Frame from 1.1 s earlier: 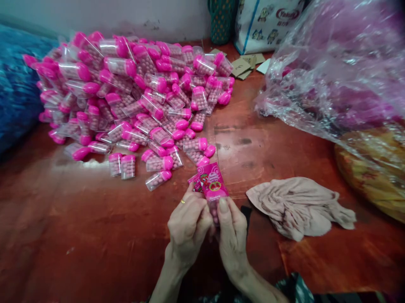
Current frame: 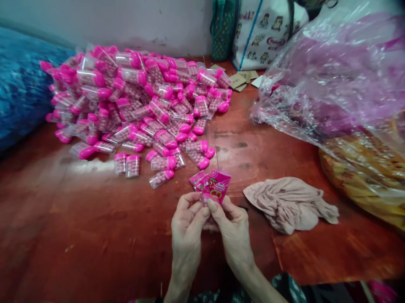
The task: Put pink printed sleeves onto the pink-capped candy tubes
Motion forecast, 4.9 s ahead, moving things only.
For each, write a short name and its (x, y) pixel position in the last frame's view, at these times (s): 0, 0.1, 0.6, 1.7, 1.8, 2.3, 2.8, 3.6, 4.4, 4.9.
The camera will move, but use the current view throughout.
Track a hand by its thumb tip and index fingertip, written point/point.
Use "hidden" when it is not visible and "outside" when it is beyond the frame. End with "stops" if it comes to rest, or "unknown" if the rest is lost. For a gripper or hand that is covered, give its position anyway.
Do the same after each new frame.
pink-capped clear candy tube: (207, 208) (206, 209) (207, 214) (207, 210) (208, 210) (211, 210) (216, 207) (220, 209) (182, 231) hidden
pink printed sleeve: (216, 188) (217, 187) (222, 195) (221, 192) (222, 192) (227, 197) (224, 199) (222, 205) (181, 234) hidden
left hand: (209, 206)/(203, 200) (210, 206)/(203, 198) (221, 215)/(204, 193) (217, 217)/(208, 189) (215, 214)/(211, 192) (213, 210)/(208, 205) (217, 211)/(213, 204) (216, 218)/(213, 218) (186, 236)/(186, 223) unknown
right hand: (209, 203)/(204, 197) (211, 204)/(205, 199) (207, 206)/(206, 207) (211, 206)/(208, 209) (213, 207)/(209, 207) (210, 205)/(207, 201) (227, 189)/(223, 188) (223, 199)/(217, 201) (198, 214)/(188, 209) (209, 199)/(202, 196)

